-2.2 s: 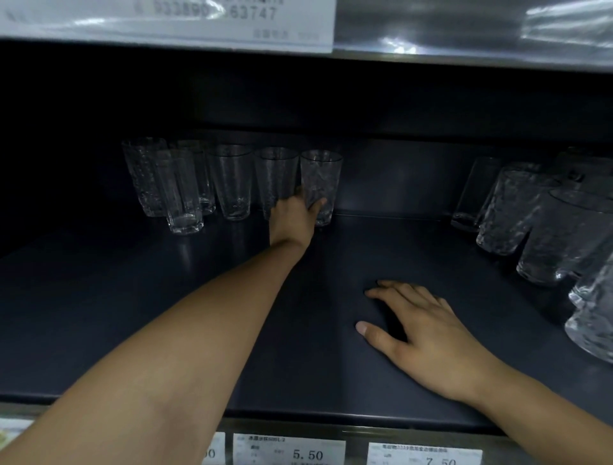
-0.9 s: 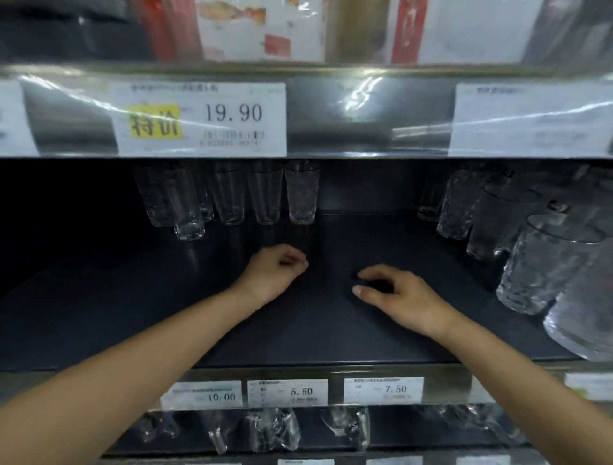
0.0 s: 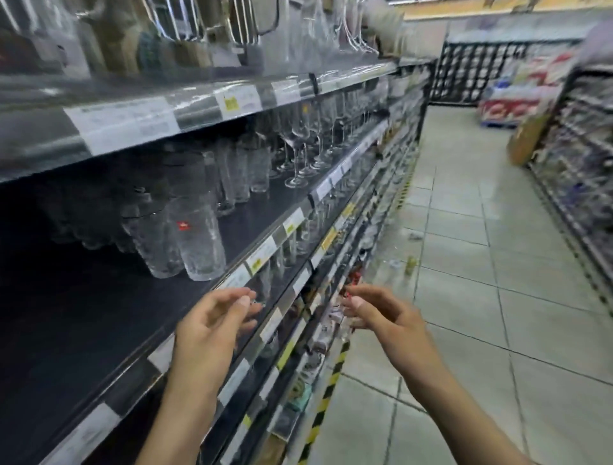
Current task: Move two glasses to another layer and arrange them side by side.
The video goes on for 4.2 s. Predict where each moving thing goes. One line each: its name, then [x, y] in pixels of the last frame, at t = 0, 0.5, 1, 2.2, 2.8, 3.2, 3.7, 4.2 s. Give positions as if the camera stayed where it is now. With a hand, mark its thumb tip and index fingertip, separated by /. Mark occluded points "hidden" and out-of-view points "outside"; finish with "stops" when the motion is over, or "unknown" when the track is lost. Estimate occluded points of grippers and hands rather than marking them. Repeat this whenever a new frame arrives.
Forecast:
diamond-textured glass tumbler: [239, 173] [239, 173] [239, 173] [253, 174] [273, 167] [327, 220] [414, 403] outside
gold-rimmed pebbled glass tumbler: [259, 167] [259, 167] [259, 167] [270, 167] [290, 159] [311, 191] [342, 282] outside
left hand: [244, 301]/[252, 296] [298, 212]/[299, 207] [270, 179]/[252, 179] [267, 178]/[245, 176] [281, 168]/[266, 160] [321, 211]/[313, 206] [391, 333]/[380, 439] unknown
right hand: [352, 297]/[346, 291] [364, 201]/[359, 199] [290, 170]/[289, 162] [273, 181]/[265, 168] [289, 173]/[282, 158] [322, 211]/[299, 191] [372, 314]/[321, 294] outside

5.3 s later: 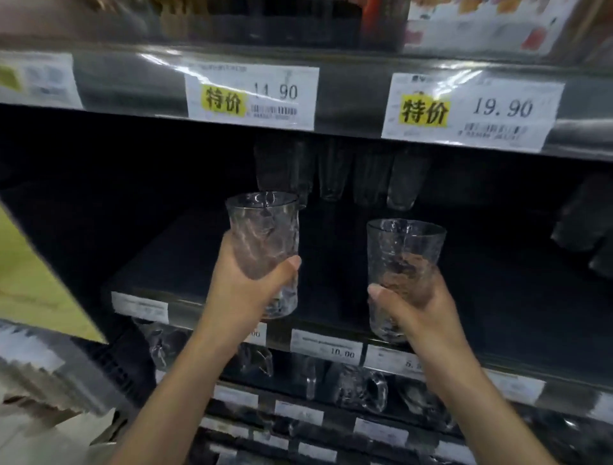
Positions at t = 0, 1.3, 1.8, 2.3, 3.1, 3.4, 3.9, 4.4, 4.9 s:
diamond-textured glass tumbler: [267, 254] [237, 241] [238, 242] [233, 240] [236, 242] [236, 243] [267, 250] [397, 236] [418, 211]
gold-rimmed pebbled glass tumbler: [402, 278] [341, 237] [335, 203] [333, 185] stops
left hand: [297, 259]/[270, 231] [265, 251]/[248, 223] [264, 252]/[248, 223] [262, 251]/[248, 221] [264, 256]/[249, 221] [264, 256]/[250, 224] [291, 268]/[280, 231] [420, 248]/[398, 217] [437, 222]/[409, 204]
right hand: [370, 288]/[391, 258] [309, 253]/[341, 223] [308, 216]/[342, 202] [311, 200]/[341, 196] [314, 200]/[338, 197] [314, 201]/[338, 196] [363, 257]/[372, 239] [446, 279]/[447, 256] [447, 278]/[446, 253]

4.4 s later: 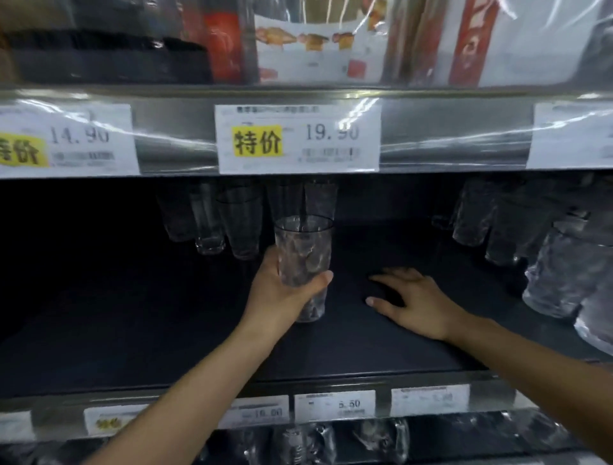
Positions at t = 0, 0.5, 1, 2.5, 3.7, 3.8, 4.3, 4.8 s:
diamond-textured glass tumbler: [305, 267] [326, 234] [324, 223] [324, 218] [324, 217] [325, 218] stops
left hand: [331, 274]/[306, 246] [350, 243]/[322, 229] [346, 230]/[319, 220] [344, 224]/[318, 214] [348, 223]/[310, 219] [347, 228]/[311, 222] [369, 281]/[368, 272] outside
right hand: [368, 299]/[367, 273] [369, 296]/[366, 271] [369, 295]/[366, 270] [369, 295]/[365, 271] [369, 294]/[366, 271] [369, 295]/[366, 272] [471, 302]/[460, 285] outside

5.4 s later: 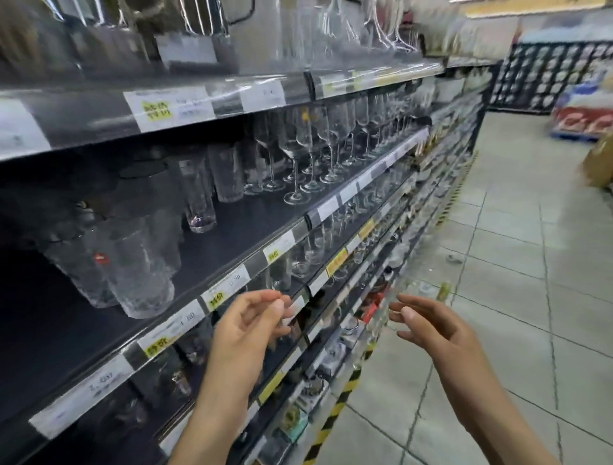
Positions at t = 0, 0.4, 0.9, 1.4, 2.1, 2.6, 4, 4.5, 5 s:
smooth tall glass with white sticker: [196, 194] [196, 194] [196, 194] [193, 186] [209, 190] [230, 195] hidden hidden hidden
clear octagonal glass: hidden [255, 165] [255, 165] [254, 159] [261, 170] [283, 167] outside outside hidden
left hand: [277, 302]/[281, 297] [265, 230]/[258, 226] [219, 199]/[202, 200] [218, 197]/[192, 195] [228, 192]/[203, 191] [248, 197]/[224, 184] unknown
right hand: [405, 311]/[394, 296] [348, 220]/[341, 215] [261, 187]/[266, 178] [244, 176]/[254, 162] [251, 180]/[257, 164] [268, 180]/[269, 161] outside unknown

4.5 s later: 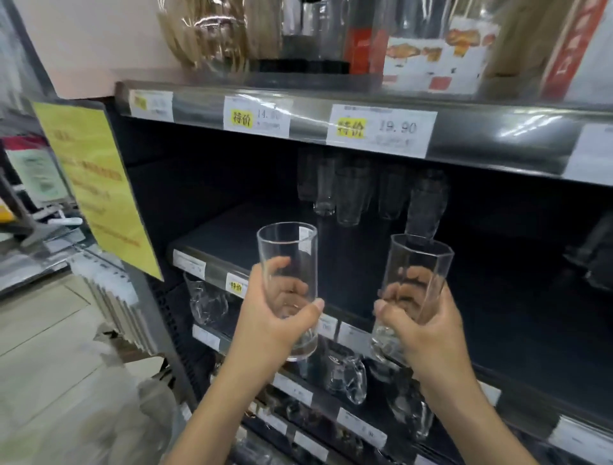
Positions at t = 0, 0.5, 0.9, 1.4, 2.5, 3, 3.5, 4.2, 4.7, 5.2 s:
smooth tall glass with white sticker: [290, 289] [274, 242] [242, 226] [233, 217] stops
clear octagonal glass: [411, 298] [359, 257] [304, 232] [295, 213] [311, 194] stops
left hand: [322, 301]/[295, 260] [297, 253]/[279, 222] [260, 237]/[250, 209] [249, 230]/[238, 204] stops
right hand: [373, 302]/[398, 274] [339, 263]/[360, 242] [290, 231]/[316, 216] [285, 212]/[307, 202] [297, 201]/[319, 205] [300, 201]/[323, 206] [301, 201]/[323, 207] [301, 201]/[328, 207] [301, 200]/[329, 206] [299, 203]/[328, 212]

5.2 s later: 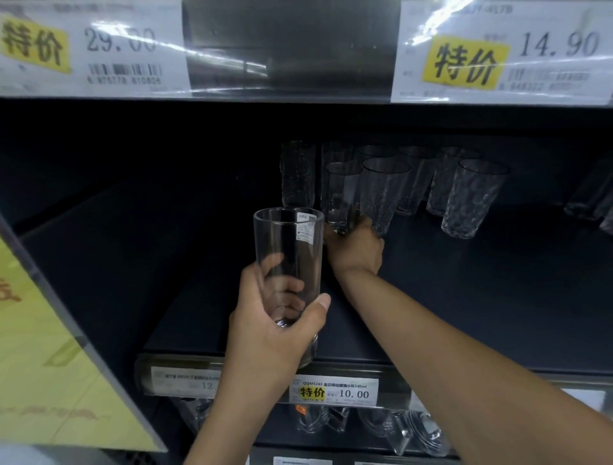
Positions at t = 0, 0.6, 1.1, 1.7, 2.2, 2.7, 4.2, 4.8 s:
smooth tall glass with white sticker: [289, 283] [419, 284] [549, 247] [554, 214] [534, 200] [508, 186] [485, 173] [482, 172]
left hand: [326, 298]/[291, 257] [457, 311]/[423, 250] [586, 250]/[526, 221] [588, 227]/[533, 212] [550, 215]/[511, 209] [516, 202]/[488, 202] [491, 195]/[460, 196] [486, 198]/[459, 197]
right hand: [320, 219]/[353, 221] [542, 295]/[528, 271] outside/[600, 284] outside/[605, 282] outside/[605, 280] outside/[605, 278] outside/[604, 276] outside/[605, 275]

